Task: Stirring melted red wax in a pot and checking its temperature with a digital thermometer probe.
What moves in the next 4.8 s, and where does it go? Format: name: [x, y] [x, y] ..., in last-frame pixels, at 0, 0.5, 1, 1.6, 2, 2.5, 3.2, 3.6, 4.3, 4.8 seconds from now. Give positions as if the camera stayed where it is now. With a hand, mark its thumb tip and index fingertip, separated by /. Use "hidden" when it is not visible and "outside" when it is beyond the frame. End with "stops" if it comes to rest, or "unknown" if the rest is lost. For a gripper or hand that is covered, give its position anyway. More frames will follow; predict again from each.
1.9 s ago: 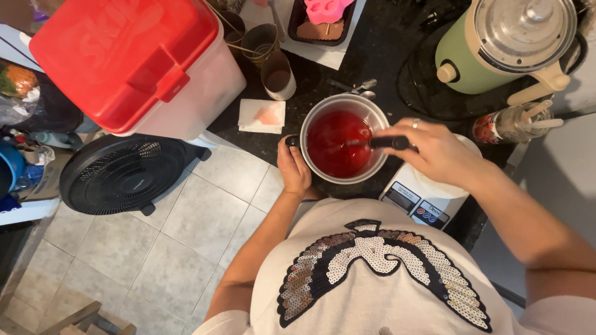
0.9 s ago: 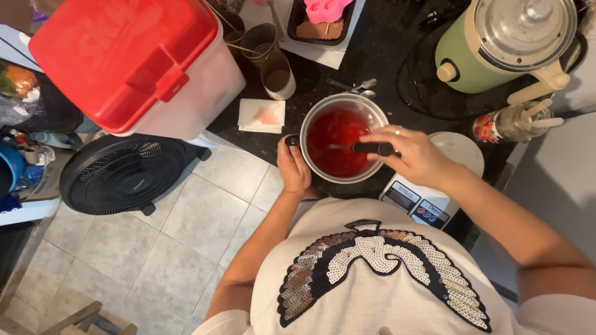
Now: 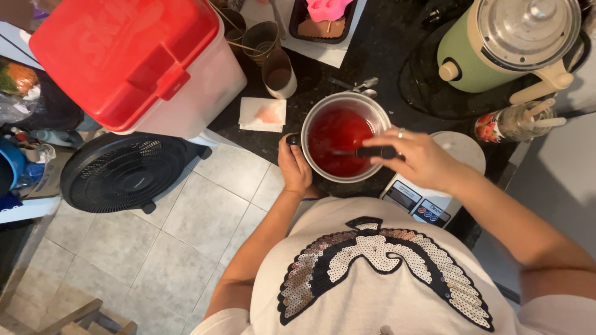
black digital probe thermometer: [371, 152] [371, 159] [379, 145] [382, 138] [386, 136] [381, 156] [379, 143] [378, 151] [365, 152] [377, 123]
metal table knife: [348, 154] [349, 164] [355, 142] [362, 135] [365, 133] [359, 157] [355, 149] [354, 150] [343, 153] [355, 121]
right hand: [375, 158]/[367, 143] [373, 165]/[364, 151] [381, 156]/[375, 140] [383, 149]/[378, 132] [388, 147]/[380, 129] [383, 164]/[375, 148] [378, 153]/[370, 137] [379, 159]/[372, 142] [366, 159]/[357, 142] [380, 136]/[375, 120]

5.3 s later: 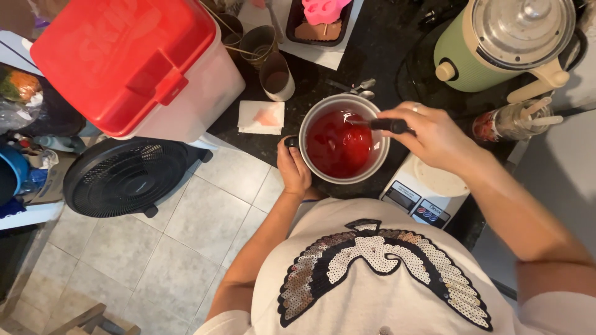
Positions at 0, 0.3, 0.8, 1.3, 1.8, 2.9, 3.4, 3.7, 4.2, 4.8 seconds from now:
black digital probe thermometer: [383, 125] [365, 150] [363, 129] [377, 121] [382, 141] [365, 159] [376, 140] [378, 153] [370, 153] [371, 149]
metal table knife: [361, 123] [343, 155] [341, 129] [354, 121] [360, 146] [344, 162] [353, 136] [355, 156] [347, 152] [349, 147]
right hand: [384, 137]/[379, 121] [366, 157]/[358, 141] [364, 142]/[357, 124] [379, 135]/[372, 117] [384, 154]/[373, 138] [367, 166]/[357, 150] [379, 152]/[373, 135] [383, 161]/[372, 147] [372, 161]/[365, 144] [373, 159]/[366, 142]

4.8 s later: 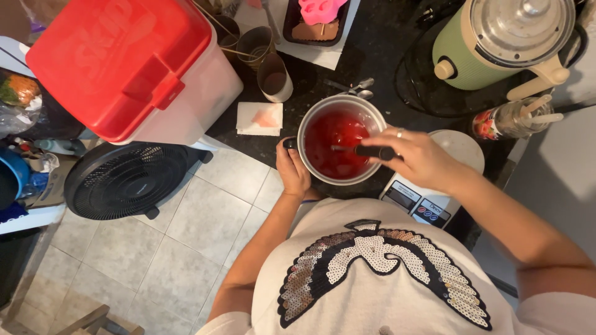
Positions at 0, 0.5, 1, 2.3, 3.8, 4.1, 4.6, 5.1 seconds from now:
black digital probe thermometer: [370, 151] [380, 138] [383, 148] [363, 153] hidden hidden [371, 129] [371, 129]
metal table knife: [347, 149] [356, 142] [361, 155] [336, 152] hidden [347, 150] stops
folded white paper towel with pink stain: [260, 118] [260, 118] [262, 122] [307, 101] [328, 109] [329, 110] [326, 106] [319, 101]
left hand: [288, 149]/[293, 139] [270, 146]/[274, 132] [250, 124]/[245, 104] [295, 113]/[296, 107] [313, 124]/[316, 116] [310, 122]/[316, 121] [308, 120]/[317, 118] [301, 112]/[316, 111]
right hand: [372, 160]/[365, 144] [381, 147]/[376, 131] [385, 158]/[380, 143] [368, 162]/[361, 145] [332, 160]/[327, 108] [358, 156]/[335, 115] [419, 126]/[365, 108] [346, 167]/[336, 133]

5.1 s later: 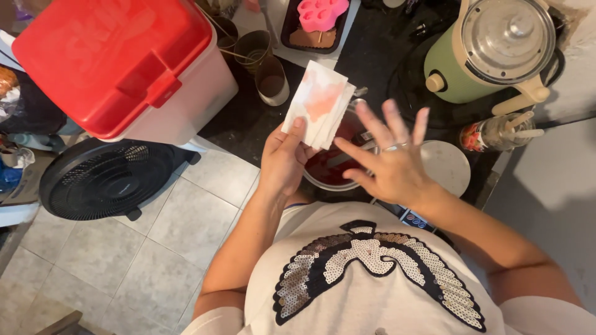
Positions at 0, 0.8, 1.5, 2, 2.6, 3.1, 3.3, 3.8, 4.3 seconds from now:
folded white paper towel with pink stain: [319, 105] [336, 118] [340, 119] [327, 134] [341, 122] [324, 136] [327, 133] [330, 140] [350, 130]
left hand: [300, 116]/[315, 115] [317, 129]/[325, 130] [316, 131]/[327, 125] [306, 126]/[328, 125] [308, 130]/[328, 130] [306, 124]/[325, 128] [306, 124]/[327, 128] [308, 120]/[336, 119] [316, 133]/[330, 131]
right hand: [343, 172]/[335, 138] [339, 168]/[325, 121] [374, 121]/[372, 100] [336, 148]/[328, 137] [381, 108]/[373, 109] [333, 151]/[324, 138] [330, 152]/[320, 138] [334, 161]/[326, 154] [387, 109]/[378, 107]

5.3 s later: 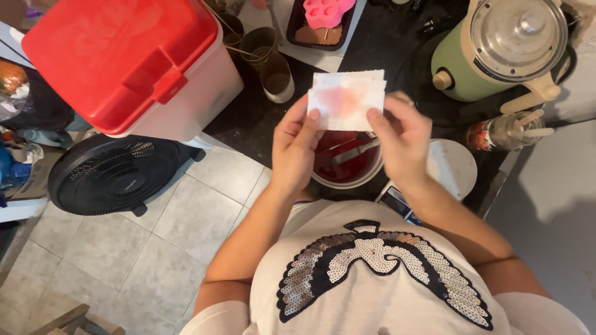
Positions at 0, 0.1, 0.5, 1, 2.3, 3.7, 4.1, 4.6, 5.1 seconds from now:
folded white paper towel with pink stain: [346, 101] [341, 101] [335, 104] [352, 99] [274, 105] [354, 98] [362, 96] [356, 100] [367, 109]
left hand: [316, 112]/[317, 87] [326, 115]/[328, 90] [322, 119]/[327, 94] [315, 114]/[322, 91] [258, 114]/[264, 110] [321, 123]/[328, 104] [324, 127]/[317, 113] [330, 132]/[328, 121] [333, 140]/[330, 121]
right hand: [366, 112]/[367, 103] [356, 114]/[352, 101] [342, 118]/[330, 102] [380, 112]/[374, 102] [413, 118]/[426, 96] [379, 110]/[376, 106] [386, 112]/[383, 106] [383, 124]/[418, 82] [394, 111]/[401, 105]

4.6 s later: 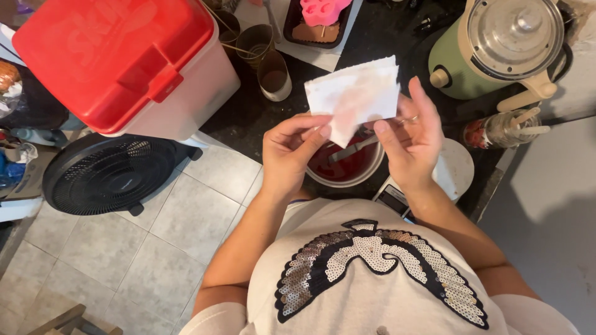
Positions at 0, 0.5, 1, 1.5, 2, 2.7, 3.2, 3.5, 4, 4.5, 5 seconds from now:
black digital probe thermometer: hidden hidden hidden hidden [375, 127] [357, 135] [364, 121] [378, 147] [365, 138] [319, 111] [308, 104]
metal table knife: [355, 149] [355, 149] [355, 149] [363, 144] [367, 142] [346, 150] [342, 125] [357, 159] [372, 137] [388, 114] [378, 148]
folded white paper towel with pink stain: [353, 99] [366, 108] [351, 102] [332, 99] [255, 112] [269, 118] [270, 117] [271, 112] stops
left hand: [327, 131]/[325, 120] [330, 139]/[327, 119] [320, 122]/[307, 102] [325, 119]/[320, 107] [247, 119]/[244, 117] [264, 127]/[251, 122] [261, 124]/[245, 120] [253, 123]/[241, 118] [370, 144]/[368, 107] [324, 110]/[325, 89] [308, 95]/[309, 77]
right hand: [380, 123]/[416, 81] [391, 110]/[399, 104] [369, 115]/[387, 96] [324, 147]/[327, 117] [388, 140]/[399, 111] [353, 143]/[353, 130] [359, 127]/[361, 115] [370, 152]/[370, 140] [350, 147]/[350, 132] [375, 120]/[374, 116] [380, 153]/[381, 152]

